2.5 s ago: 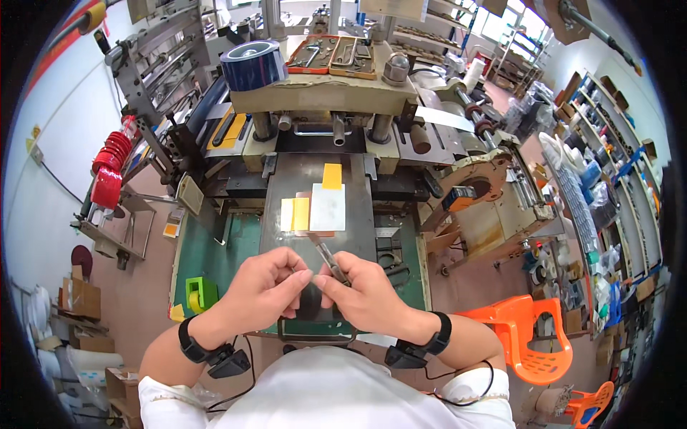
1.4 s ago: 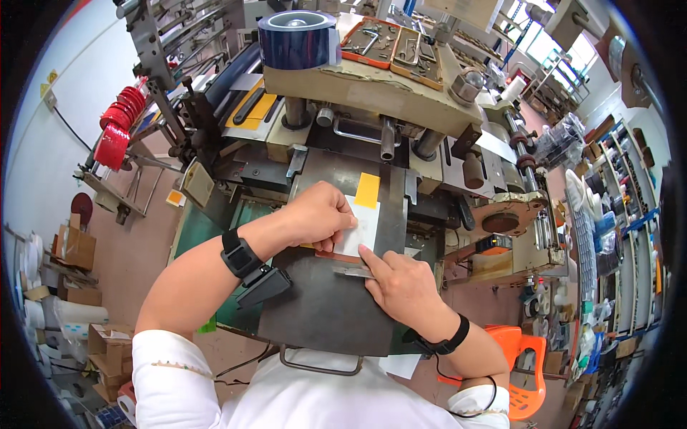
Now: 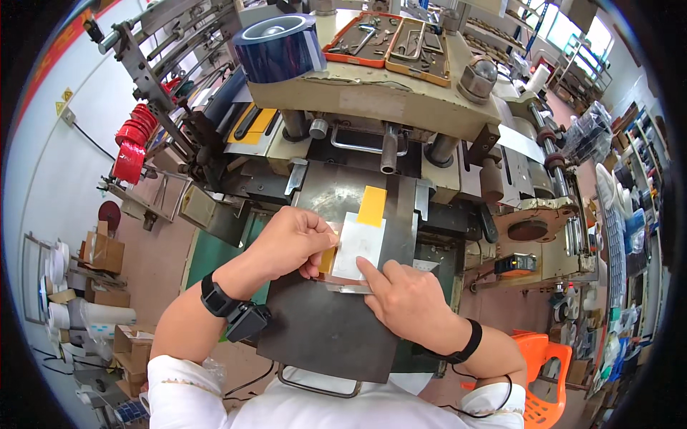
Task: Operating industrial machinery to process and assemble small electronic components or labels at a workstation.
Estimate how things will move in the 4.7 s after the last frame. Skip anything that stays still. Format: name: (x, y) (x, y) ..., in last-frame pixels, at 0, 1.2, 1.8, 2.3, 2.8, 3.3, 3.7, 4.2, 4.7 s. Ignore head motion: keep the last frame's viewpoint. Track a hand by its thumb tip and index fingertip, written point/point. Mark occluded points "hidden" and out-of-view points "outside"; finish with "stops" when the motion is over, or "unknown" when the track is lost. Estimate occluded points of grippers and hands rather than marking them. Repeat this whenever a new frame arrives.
left hand: (338, 237)/(330, 246) (359, 242)/(352, 250) (361, 241)/(355, 247) (359, 240)/(353, 247) (357, 242)/(350, 249) stops
right hand: (371, 301)/(366, 261) (374, 301)/(363, 265) (377, 299)/(364, 263) (375, 299)/(364, 264) (372, 299)/(365, 264) (375, 298)/(372, 273) (374, 290)/(380, 282) (372, 301)/(374, 285) (372, 301)/(374, 285)

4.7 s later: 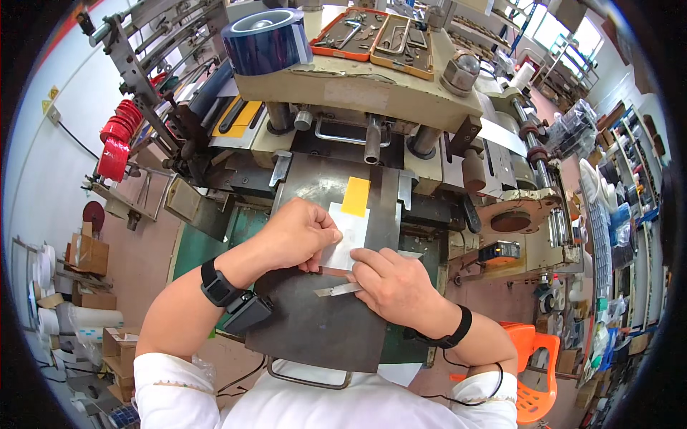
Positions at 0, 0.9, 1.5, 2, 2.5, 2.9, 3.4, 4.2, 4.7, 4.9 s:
silver utility knife: (345, 289) (372, 245) (368, 240) (367, 241) (376, 239) (389, 246) (421, 273) (405, 319) (407, 326) (409, 327)
brown sheet with yellow tape: (333, 271) (333, 271) (333, 271) (333, 271) (333, 271) (333, 271) (333, 271) (333, 271) (333, 271) (304, 260)
left hand: (340, 234)/(333, 244) (344, 235)/(335, 245) (344, 236)/(335, 245) (344, 236)/(336, 245) (344, 234)/(335, 243) (328, 219)/(327, 227) (207, 182)/(220, 200) (165, 194)/(167, 204) (248, 271)/(234, 267) (302, 279)/(299, 261)
right hand: (358, 292)/(359, 275) (384, 254)/(388, 243) (381, 247)/(378, 236) (378, 246)/(381, 239) (390, 245)/(387, 235) (396, 254)/(396, 244) (428, 283)/(427, 276) (405, 326)/(409, 319) (406, 333)/(413, 325) (383, 356)/(389, 348)

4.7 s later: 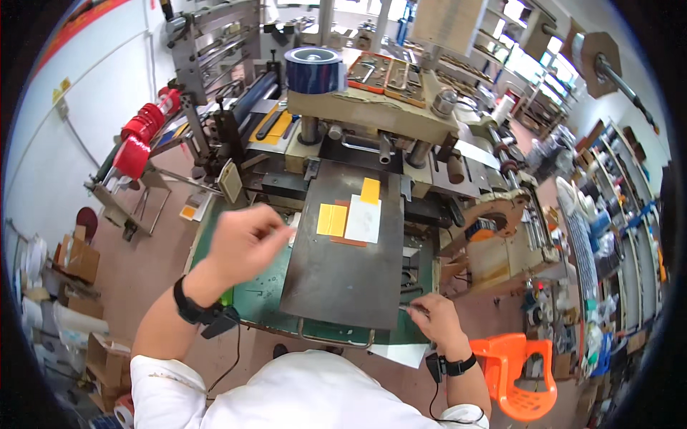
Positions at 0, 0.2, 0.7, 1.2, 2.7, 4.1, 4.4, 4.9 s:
dark metal plate with handle: (346, 249) (346, 249) (346, 249) (346, 249) (358, 231) (373, 191) (370, 177) (369, 164)
white sheet with yellow tape: (364, 219) (364, 219) (373, 193) (367, 219) (367, 219) (367, 219) hidden hidden
left hand: (291, 234)/(278, 231) (328, 250)/(328, 233) (334, 228)/(354, 184) (275, 231)/(259, 226) (272, 111)/(276, 108) (275, 117)/(279, 113) (279, 117)/(285, 114) (275, 123)/(285, 116)
right hand: (410, 312)/(415, 305) (393, 329)/(397, 324) (347, 353)/(344, 344) (333, 346)/(316, 353) (311, 319)/(304, 316) (336, 223)/(313, 243) (342, 201)/(322, 215) (346, 178)/(330, 187)

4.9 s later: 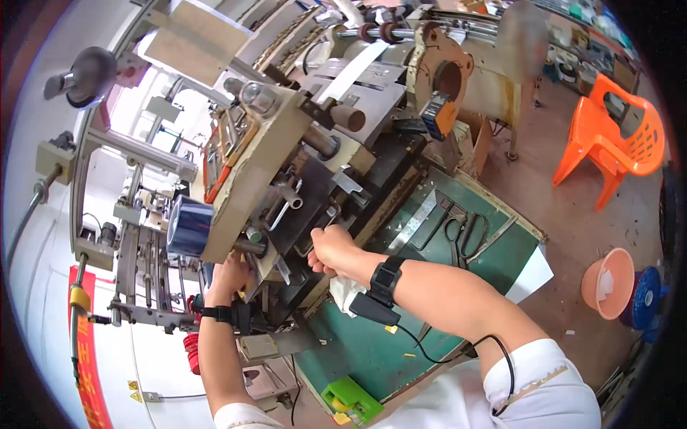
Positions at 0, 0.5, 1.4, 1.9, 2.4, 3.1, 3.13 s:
dark metal plate with handle: (304, 209) (306, 210) (290, 228) stops
left hand: (241, 261)/(241, 247) (218, 391)/(208, 369) (389, 404)/(358, 399) (380, 393)/(356, 387) (387, 404)/(386, 403) (431, 362)/(418, 355) (430, 360)/(419, 353)
right hand: (315, 231)/(314, 254) (337, 218)/(340, 214) (352, 180)/(358, 181) (413, 299)/(416, 298) (514, 314)/(515, 317) (517, 274)/(512, 272) (518, 273)/(513, 271)

